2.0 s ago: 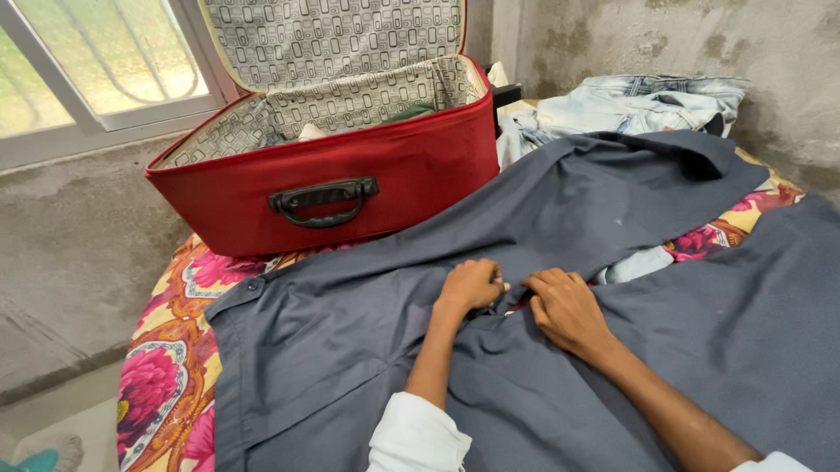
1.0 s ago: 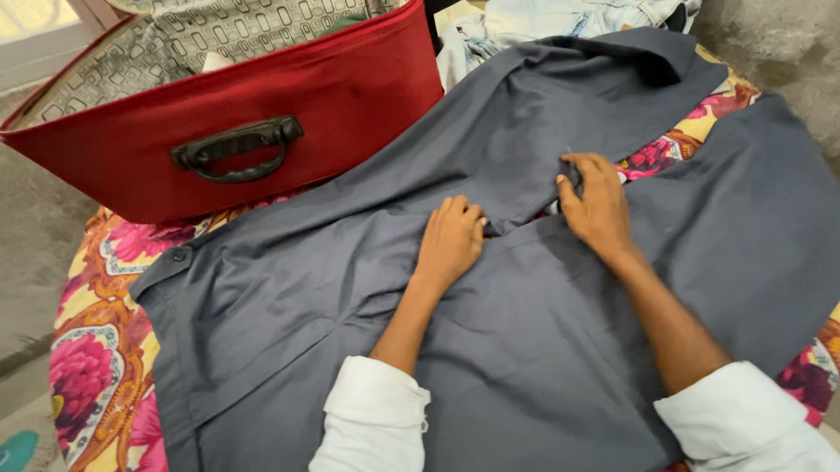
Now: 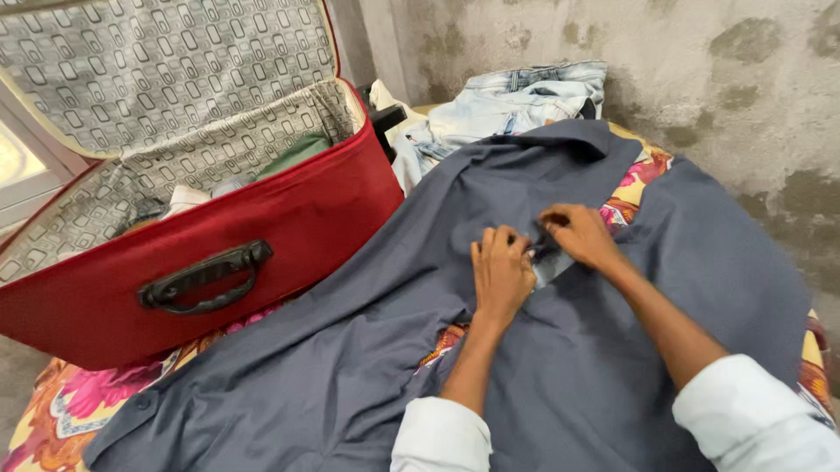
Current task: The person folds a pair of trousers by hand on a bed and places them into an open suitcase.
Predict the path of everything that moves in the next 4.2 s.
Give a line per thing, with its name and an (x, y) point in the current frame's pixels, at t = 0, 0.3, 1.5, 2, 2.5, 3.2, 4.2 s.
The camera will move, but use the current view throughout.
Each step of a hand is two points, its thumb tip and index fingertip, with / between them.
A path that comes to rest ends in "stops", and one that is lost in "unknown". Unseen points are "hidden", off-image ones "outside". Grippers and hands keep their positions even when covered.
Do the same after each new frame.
dark gray trousers: (525, 328) (518, 334) (532, 330) (530, 335) (510, 359) (481, 351) (480, 362)
left hand: (529, 255)/(529, 242) (547, 254)/(545, 249) (550, 255)/(542, 253) (549, 259)/(543, 250) (542, 281)/(539, 256) (448, 333)/(450, 317) (463, 341)/(456, 333)
right hand: (548, 225)/(543, 215) (543, 183)/(546, 156) (607, 174)/(614, 151) (608, 172)/(623, 142) (561, 270)/(550, 250) (557, 284)/(543, 263) (566, 268)/(557, 257)

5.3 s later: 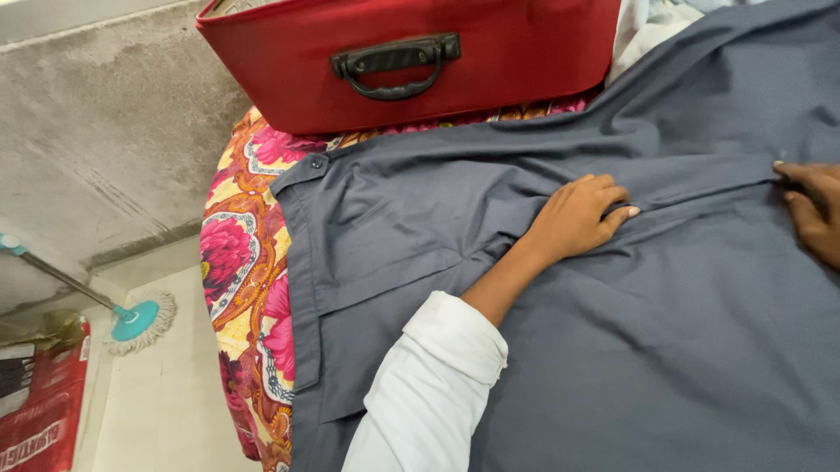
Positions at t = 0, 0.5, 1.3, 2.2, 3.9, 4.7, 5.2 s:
dark gray trousers: (617, 256) (613, 255) (630, 236) (551, 255) (557, 281) (566, 309) (556, 318)
left hand: (636, 213)/(625, 203) (637, 207)/(630, 196) (556, 122)/(557, 106) (400, 170)/(405, 134) outside/(370, 462) (461, 196)/(462, 194) (431, 227)/(435, 217)
right hand: (789, 189)/(783, 178) (799, 187)/(783, 167) (790, 199)/(787, 173) (555, 192)/(545, 163) (629, 275)/(623, 262) (520, 199)/(518, 193) (560, 192)/(566, 182)

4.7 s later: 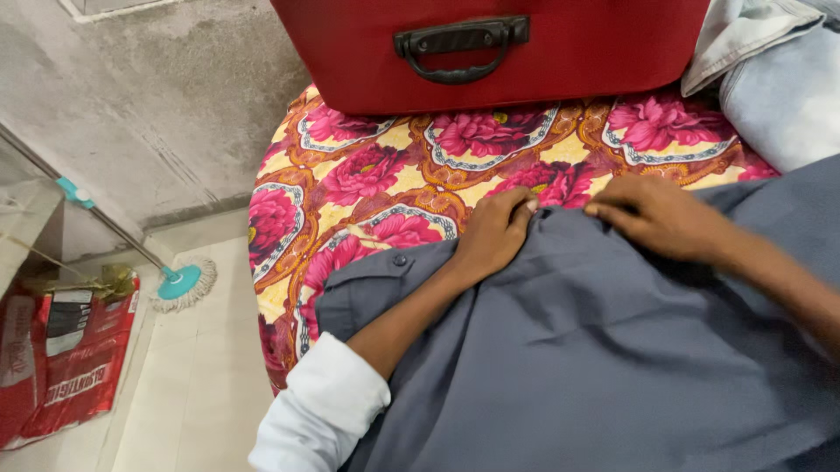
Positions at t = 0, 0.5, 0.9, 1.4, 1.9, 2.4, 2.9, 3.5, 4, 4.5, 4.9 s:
dark gray trousers: (643, 334) (628, 343) (612, 337) (592, 337) (623, 345) (702, 345) (720, 350) (717, 347) (723, 338) (750, 338) (763, 358)
left hand: (533, 204)/(533, 201) (496, 234)/(500, 223) (469, 223)/(464, 214) (353, 261)/(353, 240) (352, 247)/(363, 217) (707, 189)/(720, 174) (760, 214)/(739, 196) (719, 187)/(713, 184) (760, 208)/(770, 178) outside outside
right hand: (598, 212)/(595, 205) (642, 207)/(648, 196) (628, 216)/(633, 206) (631, 210)/(637, 205) (641, 201)/(650, 196) (790, 167)/(789, 154) outside outside outside outside outside

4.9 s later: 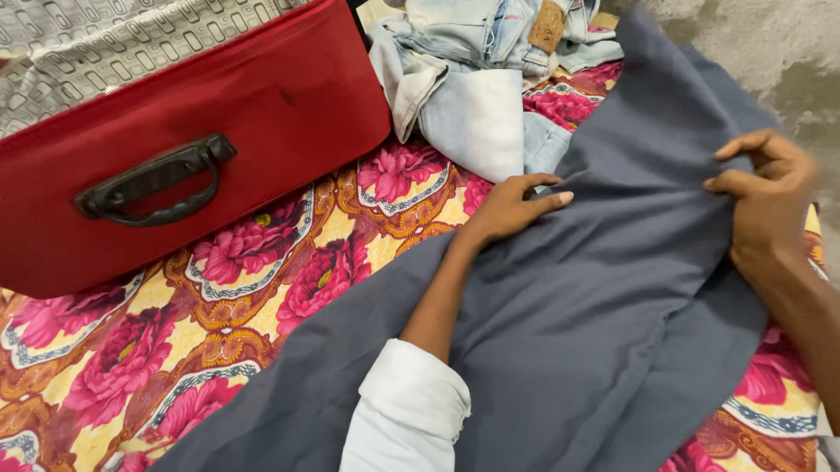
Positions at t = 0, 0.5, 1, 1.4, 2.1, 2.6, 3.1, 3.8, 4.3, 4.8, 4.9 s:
left hand: (569, 202)/(561, 186) (562, 203)/(552, 187) (561, 205)/(558, 194) (561, 204)/(556, 192) (556, 200)/(552, 192) (550, 198)/(545, 189) (552, 198)/(546, 188) (553, 194)/(547, 183) (558, 193)/(554, 176) (549, 186)/(556, 152) (595, 200)/(605, 171)
right hand: (712, 181)/(721, 163) (715, 167)/(728, 144) (750, 174)/(792, 152) (718, 187)/(720, 174) (713, 158)/(743, 130) (668, 105)/(681, 80) (620, 117)/(634, 95) (670, 101)/(682, 54) (787, 143)/(812, 117) (799, 147)/(806, 123) (791, 152)/(797, 126)

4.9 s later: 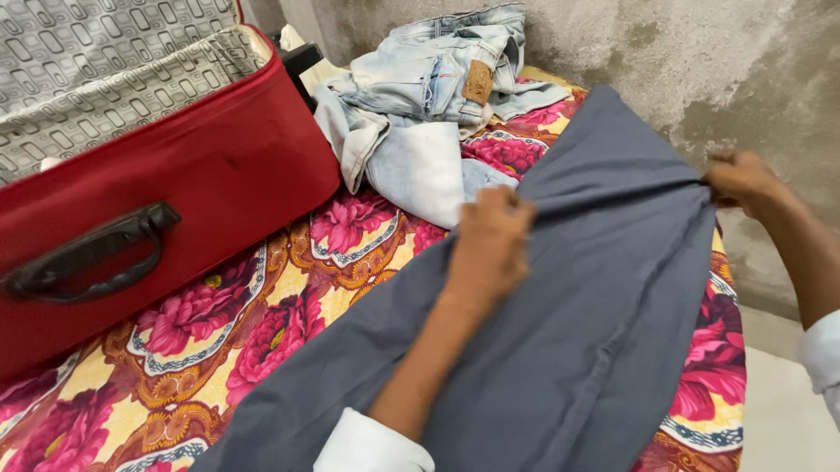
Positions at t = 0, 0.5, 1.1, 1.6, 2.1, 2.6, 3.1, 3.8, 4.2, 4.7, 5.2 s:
dark gray trousers: (499, 367) (487, 349) (506, 366) (499, 377) (469, 386) (462, 396) (463, 402) stops
left hand: (526, 239)/(530, 212) (666, 332)/(662, 319) (575, 258)/(558, 210) (545, 266)/(532, 254) (499, 253)/(489, 245) (484, 239)/(478, 236) (473, 259)/(462, 239) stops
right hand: (701, 178)/(703, 156) (746, 155)/(726, 143) (613, 162)/(617, 129) (547, 175)/(550, 164) (549, 175)/(554, 175) (515, 223)/(505, 216) (523, 195)/(518, 186) (520, 225)/(509, 210) (518, 219)/(514, 209) (526, 220)/(518, 210) (518, 219)/(515, 211)

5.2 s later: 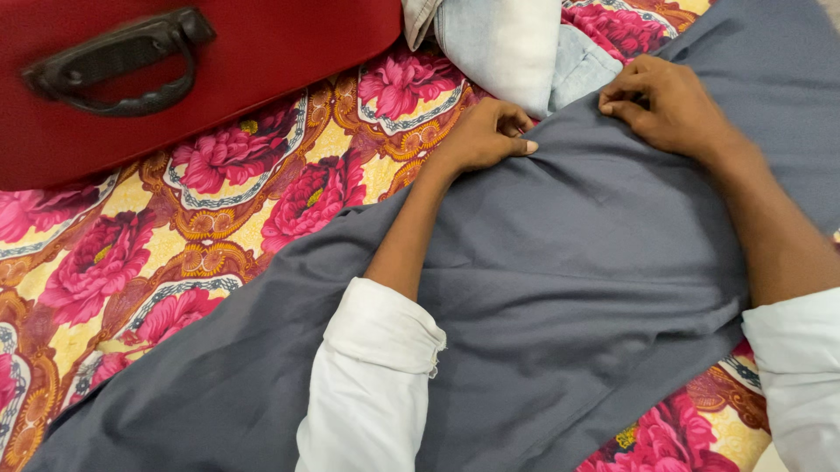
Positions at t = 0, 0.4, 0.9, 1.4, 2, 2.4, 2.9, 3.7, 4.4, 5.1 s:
right hand: (607, 110)/(605, 98) (628, 78)/(620, 83) (633, 72)/(644, 71) (630, 100)/(631, 87) (659, 52)/(659, 47) (669, 66)/(666, 37) (649, 79)/(637, 59) (654, 81)/(644, 66) stops

